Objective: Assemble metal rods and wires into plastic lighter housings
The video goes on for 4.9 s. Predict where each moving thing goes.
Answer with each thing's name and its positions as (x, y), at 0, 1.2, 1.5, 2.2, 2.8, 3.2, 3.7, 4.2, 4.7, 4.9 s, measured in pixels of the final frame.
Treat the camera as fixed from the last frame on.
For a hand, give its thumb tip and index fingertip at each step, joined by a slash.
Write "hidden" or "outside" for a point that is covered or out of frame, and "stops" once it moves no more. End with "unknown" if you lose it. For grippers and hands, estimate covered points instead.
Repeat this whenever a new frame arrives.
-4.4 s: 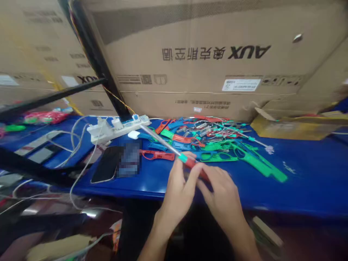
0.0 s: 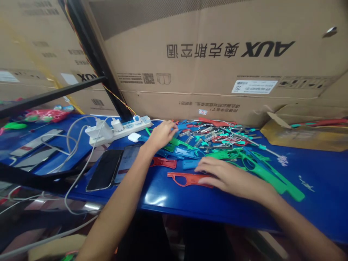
thin wire with metal nozzle: hidden hidden (191, 130) (179, 114) (182, 116) (181, 119) (183, 122) stops
left hand: (177, 129)/(177, 131) (202, 140)/(201, 139) (195, 130)/(195, 129) (181, 113)/(178, 110) (181, 112)/(178, 110) (178, 113)/(177, 110) (179, 115)/(179, 111) stops

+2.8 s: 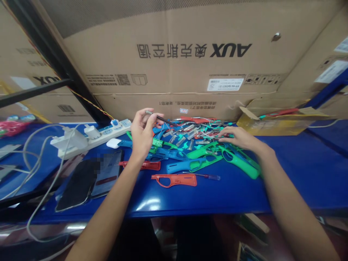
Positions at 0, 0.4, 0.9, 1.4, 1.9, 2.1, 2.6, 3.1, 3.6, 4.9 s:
metal rod with teal collar: hidden hidden hidden hidden hidden (235, 113) (206, 123) (209, 122) (209, 123) (214, 124)
thin wire with metal nozzle: (158, 117) (159, 121) (161, 123) (161, 123) (162, 123) (163, 123) (185, 133) (189, 135) (188, 135) (184, 132)
left hand: (157, 114)/(154, 112) (155, 115)/(153, 112) (156, 117)/(156, 113) (157, 118)/(156, 114) (158, 118)/(155, 114) (158, 118)/(155, 114) (184, 136)/(188, 132) (191, 143)/(194, 139) (190, 142)/(192, 138) (180, 140)/(182, 131)
right hand: (217, 139)/(218, 140) (230, 126)/(222, 123) (225, 127)/(221, 128) (233, 126)/(226, 120) (229, 125)/(226, 124) (233, 113)/(229, 111) (207, 130)/(200, 122) (208, 130)/(202, 120) (207, 131)/(201, 121) (211, 126)/(210, 122)

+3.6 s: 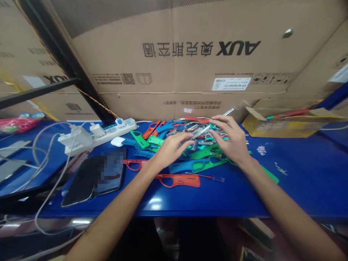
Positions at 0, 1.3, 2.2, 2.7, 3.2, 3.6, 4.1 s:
metal rod with teal collar: (215, 123) (219, 124) (224, 122) (228, 119) stops
left hand: (194, 142)/(197, 138) (184, 140)/(186, 131) (188, 152)/(190, 133) (188, 137)/(193, 140) (188, 137)/(195, 137) (190, 141)/(185, 147) (189, 137)/(188, 141)
right hand: (212, 131)/(206, 121) (216, 126)/(216, 122) (220, 125)/(221, 119) (226, 122)/(227, 116) (228, 121)/(230, 115) (225, 123)/(226, 118) (225, 124)/(225, 118)

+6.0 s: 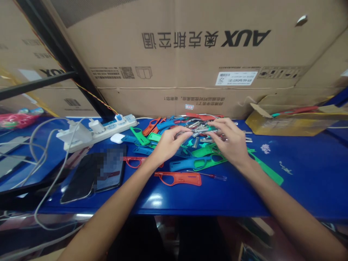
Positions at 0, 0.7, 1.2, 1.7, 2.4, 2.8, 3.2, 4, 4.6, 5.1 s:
metal rod with teal collar: (212, 130) (201, 141) (200, 140) (204, 138) (198, 138) (211, 130) (129, 163) (111, 213) (156, 201) (161, 195)
thin wire with metal nozzle: (194, 132) (196, 140) (196, 140) (197, 138) (192, 143) (194, 144) (157, 209) (150, 197) (163, 191) (173, 187)
left hand: (191, 133)/(193, 135) (196, 141)/(193, 146) (197, 141)/(194, 147) (198, 140)/(199, 141) (198, 139)/(198, 152) (192, 141)/(188, 154) (138, 181)/(156, 179) (138, 203)/(150, 188) (162, 209)/(162, 189) (159, 202)/(167, 191)
right hand: (209, 132)/(206, 126) (202, 144)/(199, 143) (202, 146)/(198, 143) (204, 140)/(202, 138) (203, 141)/(198, 141) (205, 149)/(193, 142) (177, 196)/(168, 172) (142, 207)/(133, 206) (161, 204)/(155, 199) (184, 190)/(183, 169)

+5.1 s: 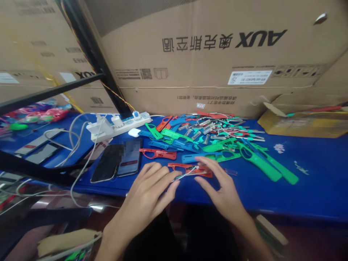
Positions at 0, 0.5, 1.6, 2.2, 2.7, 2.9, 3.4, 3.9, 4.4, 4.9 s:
metal rod with teal collar: (177, 178) (170, 167) (163, 179) (167, 172) stops
left hand: (176, 184)/(183, 176) (171, 169)/(175, 160) (179, 177)/(184, 175) (178, 175)/(183, 168) (178, 173)/(180, 169) stops
right hand: (197, 178)/(197, 159) (193, 174)/(187, 169) (203, 181)/(200, 180) (201, 176)/(198, 167) (204, 175)/(199, 174) (203, 174)/(198, 175) (204, 176)/(197, 176) (202, 177)/(197, 177) (205, 180)/(198, 172) (204, 181)/(198, 176)

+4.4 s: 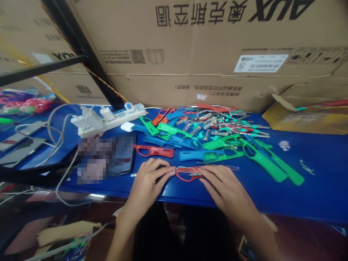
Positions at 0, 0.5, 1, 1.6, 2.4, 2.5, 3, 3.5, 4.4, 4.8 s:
metal rod with teal collar: (160, 172) (161, 172) (163, 172) (162, 171) (142, 176) (142, 177) (143, 178) (143, 180) stops
left hand: (173, 173)/(177, 169) (173, 173)/(178, 170) (175, 173)/(177, 166) (183, 173)/(183, 166) (183, 174)/(183, 173) (183, 175)/(184, 174) (184, 175)/(185, 173) (185, 176)/(186, 174) (184, 177)/(183, 171) (188, 173)/(187, 173)
right hand: (203, 181)/(196, 172) (202, 183)/(196, 176) (203, 183)/(199, 175) (203, 184)/(197, 175) (193, 189)/(190, 171) (193, 189)/(190, 172) (194, 185)/(192, 173) (196, 184)/(193, 174) (194, 183)/(194, 167) (198, 180)/(197, 168)

